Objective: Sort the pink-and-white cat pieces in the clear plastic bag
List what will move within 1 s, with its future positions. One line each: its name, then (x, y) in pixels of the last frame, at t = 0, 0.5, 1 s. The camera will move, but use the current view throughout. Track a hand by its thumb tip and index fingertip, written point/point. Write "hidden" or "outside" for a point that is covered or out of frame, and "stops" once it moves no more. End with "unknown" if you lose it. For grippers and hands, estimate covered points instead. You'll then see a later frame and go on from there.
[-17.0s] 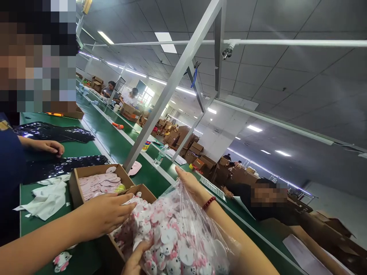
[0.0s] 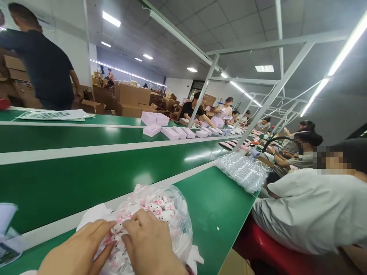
right hand: (129, 237)/(127, 231) (120, 234)/(118, 223) (124, 241)/(118, 233)

